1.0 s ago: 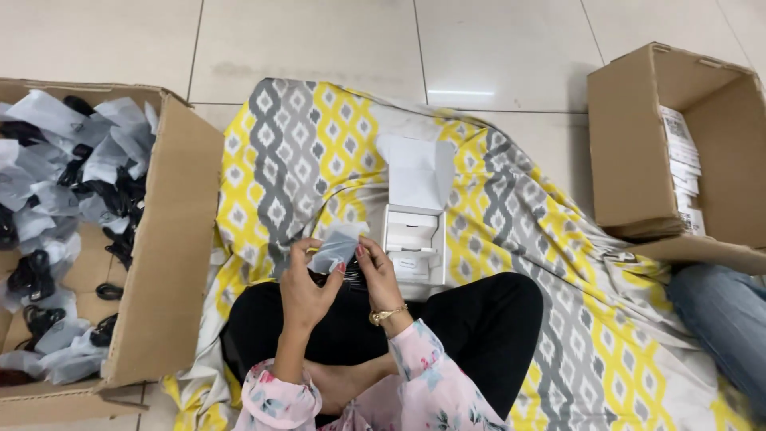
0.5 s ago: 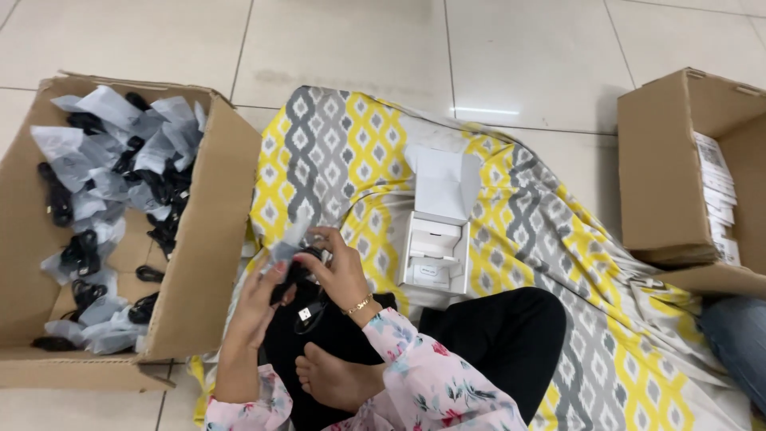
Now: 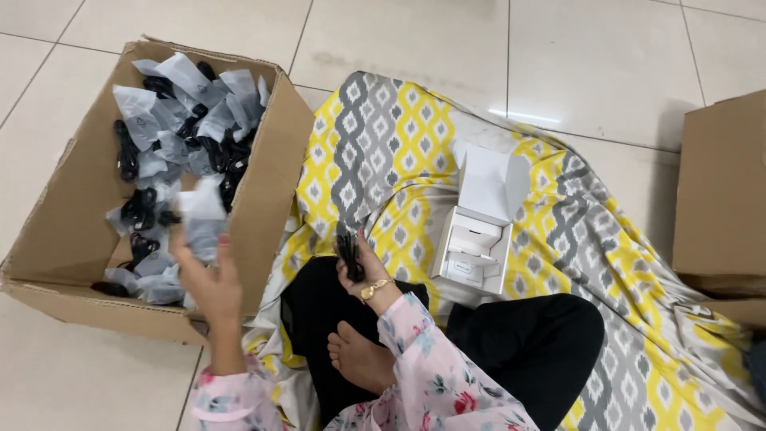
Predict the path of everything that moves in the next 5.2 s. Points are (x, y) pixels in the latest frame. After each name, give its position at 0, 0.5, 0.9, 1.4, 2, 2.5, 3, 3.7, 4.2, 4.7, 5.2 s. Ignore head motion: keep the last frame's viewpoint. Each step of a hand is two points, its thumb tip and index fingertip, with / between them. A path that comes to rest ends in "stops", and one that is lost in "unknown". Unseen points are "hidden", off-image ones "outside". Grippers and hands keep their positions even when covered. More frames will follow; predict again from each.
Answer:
coiled black USB cable: (349, 254) (473, 240) (491, 245) (491, 245) (491, 245) (491, 245) (491, 245) (491, 245) (491, 245) hidden hidden
dark adapter in translucent pouch: (202, 221) (401, 250) (462, 269) (462, 272) (442, 255) (443, 250) (449, 255) (452, 252) (453, 243) hidden hidden
left hand: (226, 238)/(193, 230) (407, 267)/(390, 243) (464, 295)/(453, 256) (457, 296)/(470, 254) (450, 266)/(432, 238) (446, 261)/(441, 238) (448, 263)/(444, 242) (446, 262)/(448, 237) (456, 256)/(449, 249) (452, 239)/(441, 237) (451, 236)/(434, 231)
right hand: (361, 229)/(343, 242) (461, 243)/(464, 236) (467, 262)/(451, 264) (444, 283)/(445, 270) (444, 287)/(481, 256) (453, 287)/(471, 256) (454, 283)/(471, 257) (459, 275)/(491, 242) (461, 271)/(489, 238) (446, 267)/(481, 240) (461, 266)/(486, 243)

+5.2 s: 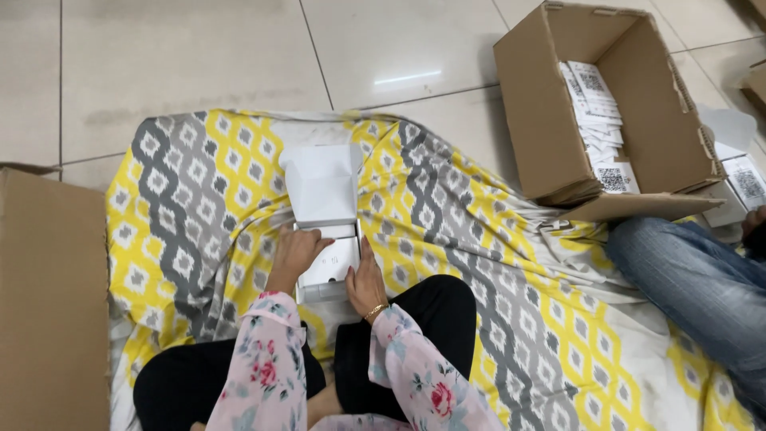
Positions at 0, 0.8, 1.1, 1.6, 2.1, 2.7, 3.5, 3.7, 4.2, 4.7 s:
white product box with hinged lid: (327, 257) (326, 254) (325, 253) (322, 247) (323, 231) (333, 241) (340, 259) (339, 264) (333, 261) (341, 248)
left hand: (332, 242)/(315, 241) (330, 271)/(321, 229) (327, 272)/(322, 230) (330, 256)/(312, 227) (318, 224)/(293, 203) (315, 262)/(315, 256) (330, 261)/(300, 246) (337, 284)/(322, 270) (344, 300)/(306, 250) (340, 289)/(318, 240)
right hand: (350, 270)/(365, 238) (346, 278)/(360, 239) (341, 281)/(358, 241) (337, 283)/(355, 242) (337, 261)/(371, 229) (361, 242)/(360, 237) (359, 247)/(377, 228) (358, 264)/(372, 250) (354, 297)/(378, 240) (369, 283)/(369, 232)

